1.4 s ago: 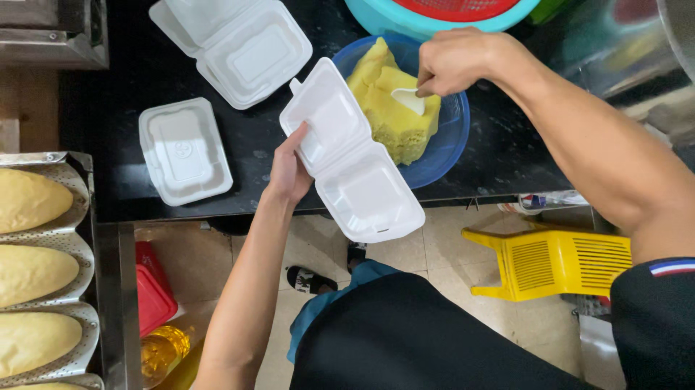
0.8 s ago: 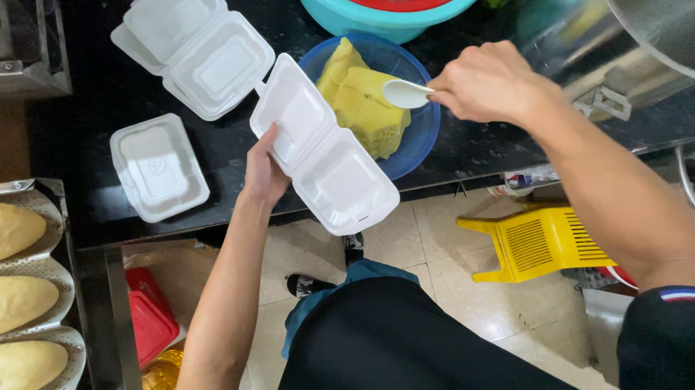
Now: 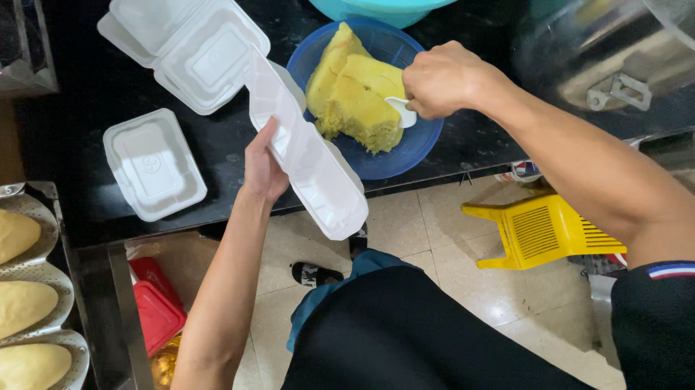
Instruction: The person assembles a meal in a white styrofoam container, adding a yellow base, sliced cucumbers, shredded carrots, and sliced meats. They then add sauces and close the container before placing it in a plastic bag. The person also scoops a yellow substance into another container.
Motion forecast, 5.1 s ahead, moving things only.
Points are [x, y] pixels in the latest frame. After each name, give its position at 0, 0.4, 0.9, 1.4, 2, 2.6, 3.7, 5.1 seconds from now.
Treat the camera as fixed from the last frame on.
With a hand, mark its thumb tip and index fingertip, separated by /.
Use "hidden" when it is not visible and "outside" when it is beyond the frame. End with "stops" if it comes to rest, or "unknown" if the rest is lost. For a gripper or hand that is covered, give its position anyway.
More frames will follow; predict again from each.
open white styrofoam clamshell container: [302, 152] [304, 144] [298, 148] [323, 145] [306, 161] [289, 183] [298, 178] [296, 177]
white plastic rice paddle: [403, 110] [390, 118] [397, 95] [378, 95] [384, 116] [384, 136] [344, 118] [372, 139]
blue plastic colander basket: [365, 97] [365, 97] [365, 97] [365, 97] [379, 95] [369, 88] [370, 101] [366, 100]
left hand: [271, 119]/[296, 111] [271, 117]/[295, 107] [272, 122]/[295, 112] [284, 123]/[307, 114] [274, 129]/[297, 120] [272, 142]/[304, 134] [266, 140]/[296, 129] [263, 144]/[292, 135]
right hand: [418, 105]/[429, 101] [404, 139]/[409, 139] [427, 102]/[421, 98] [399, 111]/[404, 113] [402, 129]/[397, 121] [403, 129]/[409, 127] [363, 125]/[368, 127] [386, 139]/[392, 145]

